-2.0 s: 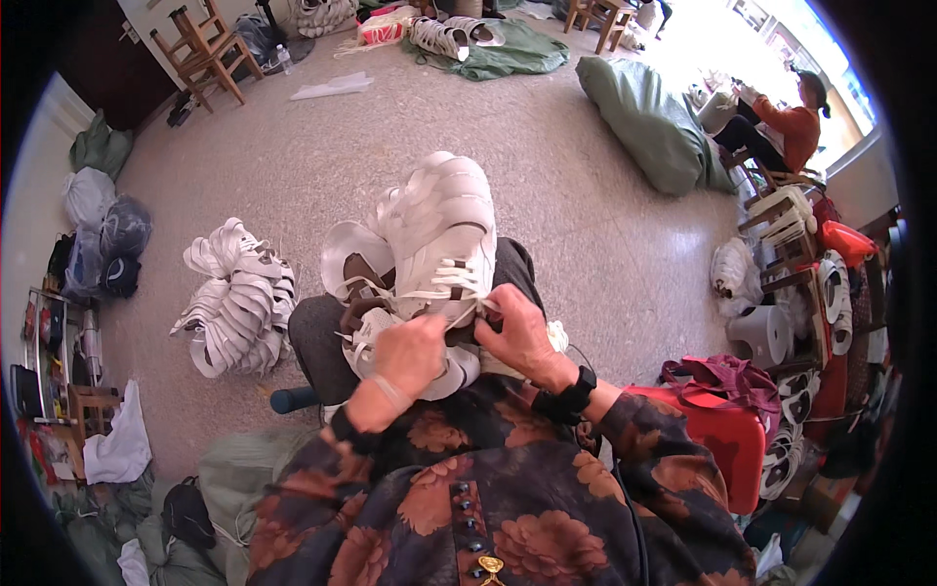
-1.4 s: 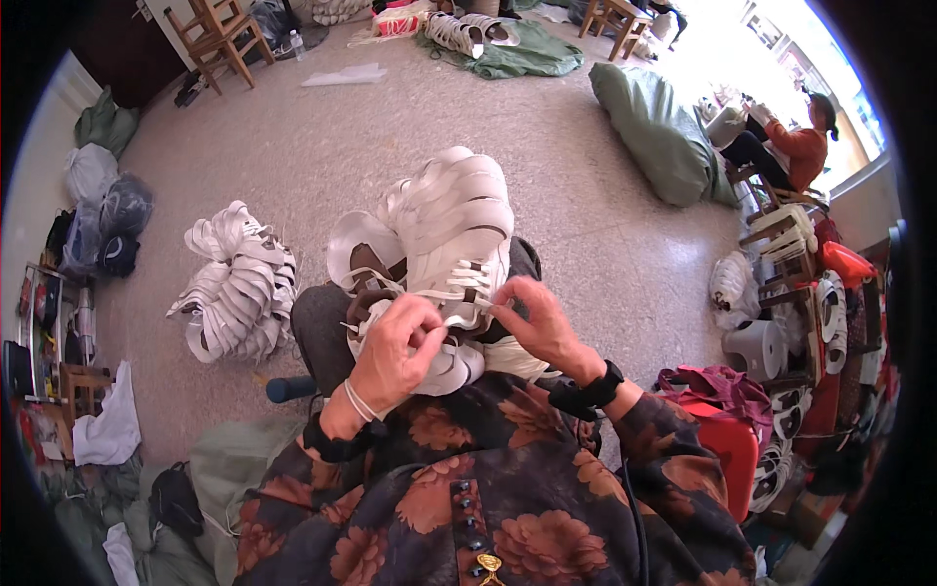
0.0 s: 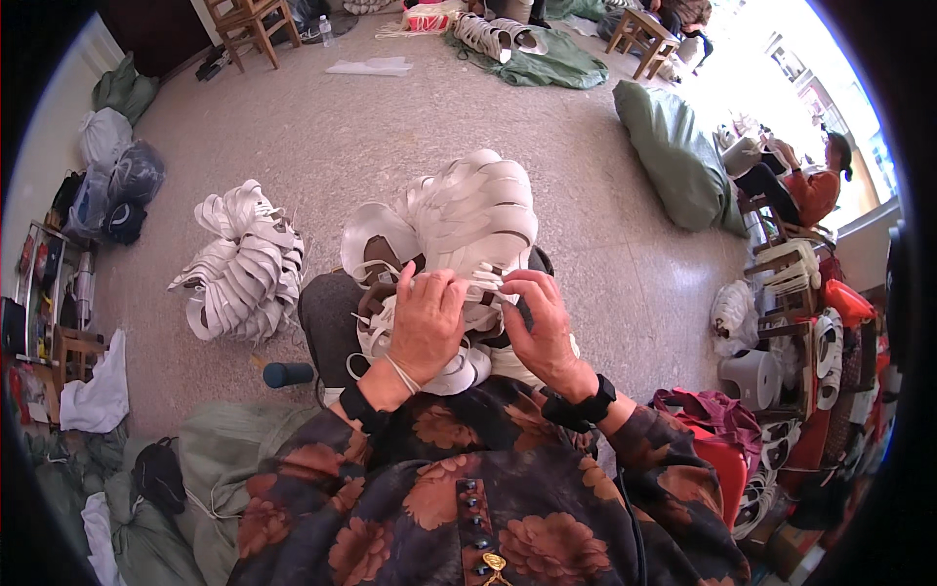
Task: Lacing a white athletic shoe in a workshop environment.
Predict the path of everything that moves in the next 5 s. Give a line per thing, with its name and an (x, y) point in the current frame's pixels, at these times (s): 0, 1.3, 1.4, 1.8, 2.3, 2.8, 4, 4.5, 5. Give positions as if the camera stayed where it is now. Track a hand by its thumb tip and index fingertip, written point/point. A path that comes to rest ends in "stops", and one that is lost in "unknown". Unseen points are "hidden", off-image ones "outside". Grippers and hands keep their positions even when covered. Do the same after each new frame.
white athletic shoe upper: (480, 272) (480, 275) (480, 276) (483, 275) (483, 270) (475, 228) (477, 260) (482, 262) (474, 264)
white shoelace: (485, 284) (500, 288) (498, 288) (490, 288) (484, 284) (459, 232) (477, 278) (477, 279) (471, 285)
left hand: (457, 308)/(465, 283) (422, 295)/(428, 286) (420, 286)/(422, 282) (448, 291)/(449, 288) (449, 295)/(446, 287) (439, 246)/(438, 229) (441, 283)/(440, 263) (455, 290)/(457, 276) (466, 314)/(470, 305)
right hand: (511, 307)/(509, 289) (592, 267)/(579, 267) (592, 269)/(579, 267) (570, 288)/(568, 275) (483, 309)/(472, 301) (460, 255)/(452, 249) (598, 363)/(603, 366) (507, 322)/(511, 311) (513, 326)/(516, 320)

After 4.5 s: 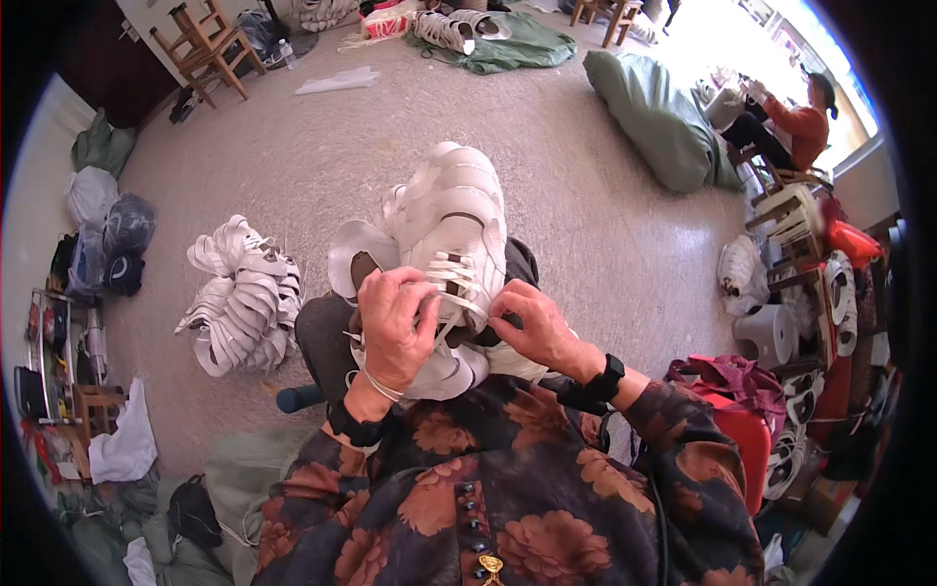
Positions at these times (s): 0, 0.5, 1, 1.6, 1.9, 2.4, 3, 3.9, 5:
white shoelace: (455, 284) (452, 290) (444, 297) (496, 324) (500, 321) (457, 293) (459, 288) (457, 289) (457, 305)
left hand: (433, 299)/(431, 285) (451, 320)/(453, 311) (379, 325)/(388, 308) (466, 329)/(463, 322) (469, 321)/(472, 311) (474, 320)/(474, 316) (473, 322)/(474, 315) (475, 321)/(479, 313) (433, 350)/(431, 345)
right hand: (495, 321)/(497, 309) (502, 324)/(503, 318) (501, 318)/(498, 330) (623, 384)/(606, 379) (619, 295)/(602, 311) (506, 317)/(506, 311) (505, 320)/(508, 313) (502, 319)/(501, 313) (511, 377)/(520, 368)

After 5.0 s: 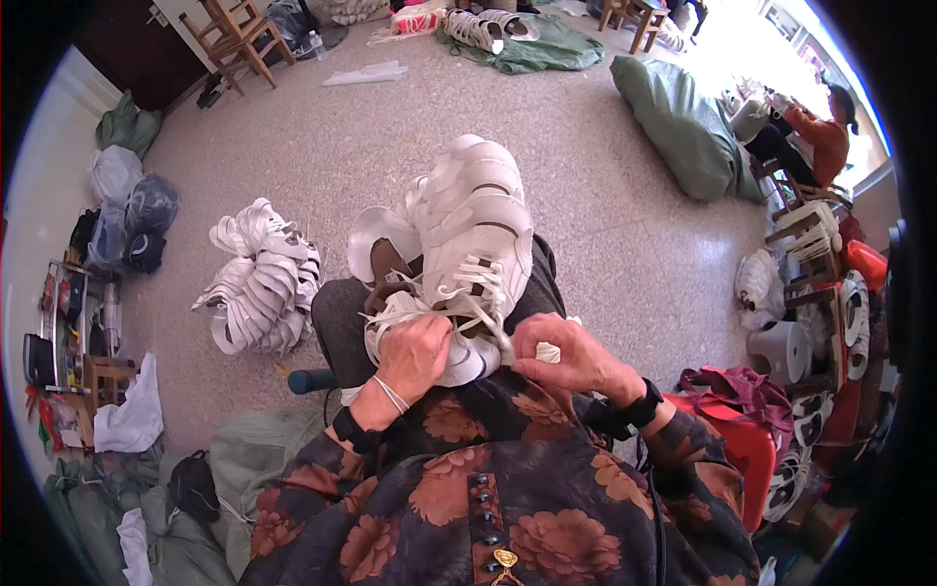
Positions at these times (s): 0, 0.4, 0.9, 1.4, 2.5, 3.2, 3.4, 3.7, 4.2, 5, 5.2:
white athletic shoe upper: (476, 272) (478, 270) (482, 273) (480, 273) (470, 270) (471, 268) (468, 248) (468, 253) (472, 256) stops
white shoelace: (474, 292) (474, 279) (481, 288) (481, 283) (467, 295) (467, 281) (465, 262) (464, 272) (464, 288) (485, 276) (485, 280)
left hand: (447, 336)/(446, 330) (457, 331)/(456, 327) (456, 326)/(452, 322) (452, 325)/(451, 321) (359, 391)/(364, 389) (453, 323)/(456, 303) (447, 293)/(456, 275) (446, 306)/(450, 291) (424, 334)/(431, 316) (447, 282)/(446, 282) (442, 285)/(439, 279)
right hand: (522, 366)/(531, 358) (485, 317)/(491, 304) (501, 328)/(506, 325) (501, 330)/(520, 322) (494, 320)/(501, 305) (493, 318)/(489, 256) (500, 282)/(477, 229) (506, 283)/(489, 235) (485, 289)/(477, 279) (572, 274)/(564, 269) (557, 281)/(554, 272)

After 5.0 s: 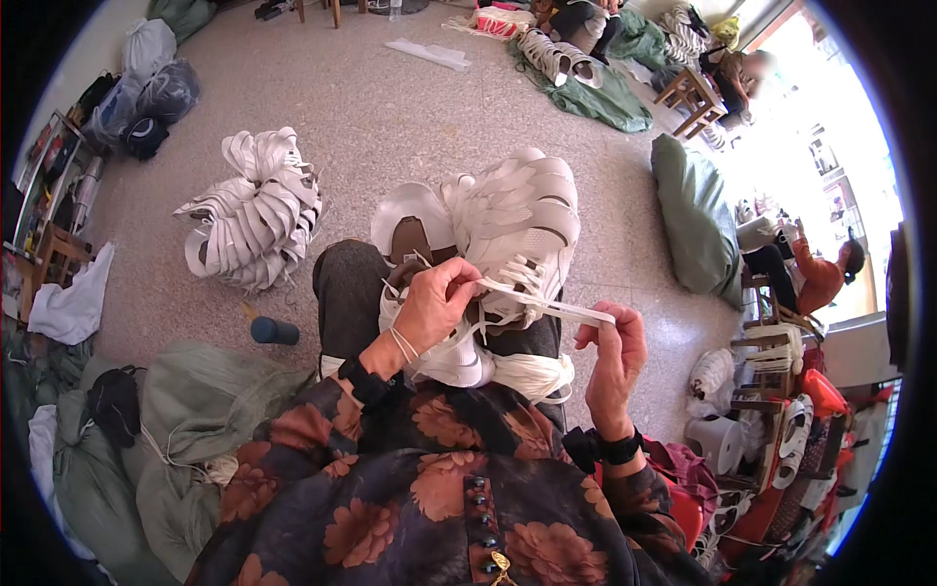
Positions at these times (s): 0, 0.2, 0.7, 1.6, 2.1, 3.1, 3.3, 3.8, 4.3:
white shoelace: (524, 293) (524, 297) (439, 291) (492, 271) (504, 292) (502, 289) (503, 290) (509, 307) (488, 272)
left hand: (479, 285)/(478, 284) (472, 286)/(472, 279) (472, 308)/(469, 287) (472, 289)/(476, 269) (470, 292)/(472, 276) (468, 278)/(468, 273) (471, 275)/(471, 272) (473, 293)/(473, 290) (523, 358)/(540, 351)
right hand: (607, 319)/(600, 312) (595, 321)/(594, 312) (459, 307)/(456, 282) (482, 299)/(476, 282) (550, 386)/(553, 392) (485, 340)/(485, 319) (471, 324)/(462, 333) (512, 373)/(517, 373) (508, 294)/(518, 296)

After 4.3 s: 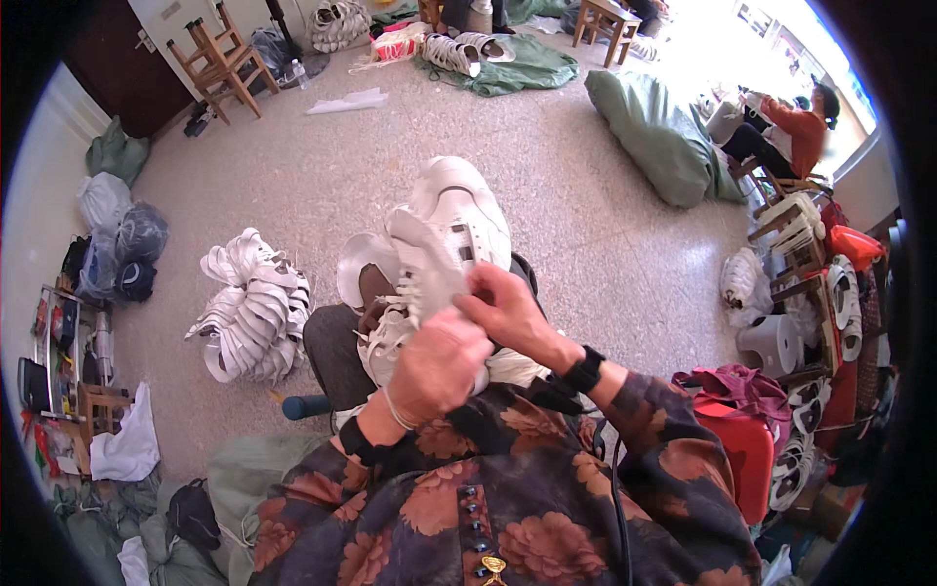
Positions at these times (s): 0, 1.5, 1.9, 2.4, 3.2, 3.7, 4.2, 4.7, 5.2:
stack of nested white shoe uppers: (454, 190) (438, 214) (449, 220) (441, 217) stops
white athletic shoe upper: (471, 234) (441, 260) (438, 271) (449, 275) (449, 275) (449, 275) (449, 275) (449, 261) (437, 258)
white shoelace: hidden hidden hidden (558, 351) (566, 314) (532, 113) (496, 365) (494, 334) (467, 277)
left hand: (478, 355)/(486, 344) (426, 306)/(406, 239) (411, 294)/(409, 239) (404, 340)/(403, 303) (502, 353)/(509, 365) (212, 74)/(255, 50) (431, 341)/(421, 336) (468, 299)/(459, 281) (471, 296)/(463, 283)
right hand: (457, 301)/(468, 298) (464, 220)/(468, 224) (516, 341)/(518, 338) (571, 375)/(563, 367) (604, 312)/(599, 322) (745, 254)/(734, 290) (581, 264)/(572, 265) (479, 271)/(476, 274) (480, 274)/(479, 266)

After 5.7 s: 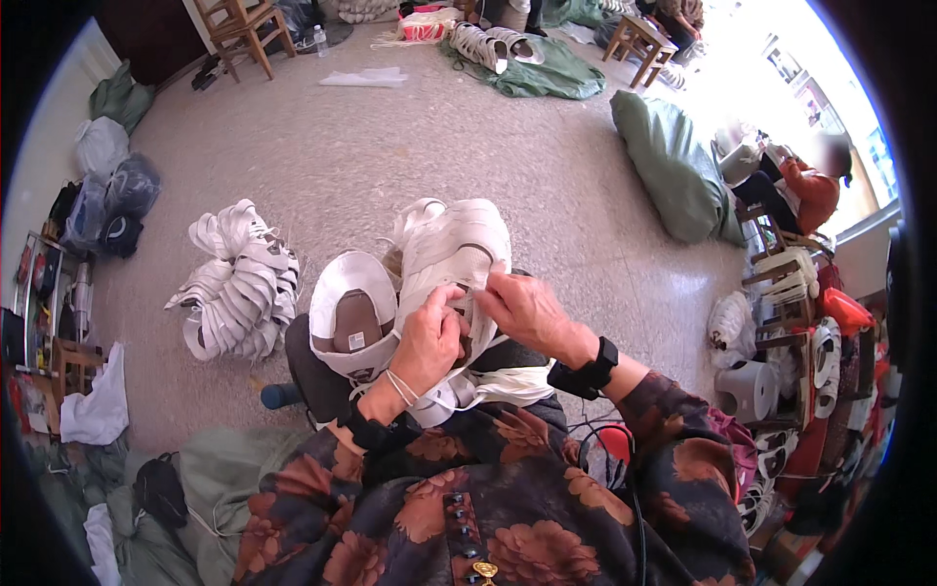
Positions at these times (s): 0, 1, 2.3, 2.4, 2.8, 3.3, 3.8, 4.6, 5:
white athletic shoe upper: (455, 289) (455, 302) (486, 307) (486, 307) (486, 307) (486, 307) (476, 291) (475, 299) (466, 297)
white shoelace: (471, 300) (425, 281) (533, 313) (544, 314) (535, 283) (494, 329) (474, 302) (468, 295) (452, 311)
left hand: (455, 314)/(461, 295) (297, 270)/(316, 271) (496, 371)/(510, 376) (492, 383)/(505, 388) (473, 287)/(480, 287) (456, 324)/(454, 323) (473, 320)/(469, 314) (452, 321)/(445, 318) (447, 264)/(443, 241)
right hand: (482, 297)/(497, 298) (465, 298)/(474, 289) (616, 267)/(600, 298) (638, 253)/(622, 281) (615, 281)/(608, 287) (539, 331)/(533, 331) (483, 329)/(477, 315) (482, 291)/(478, 302) (481, 288)/(477, 298)

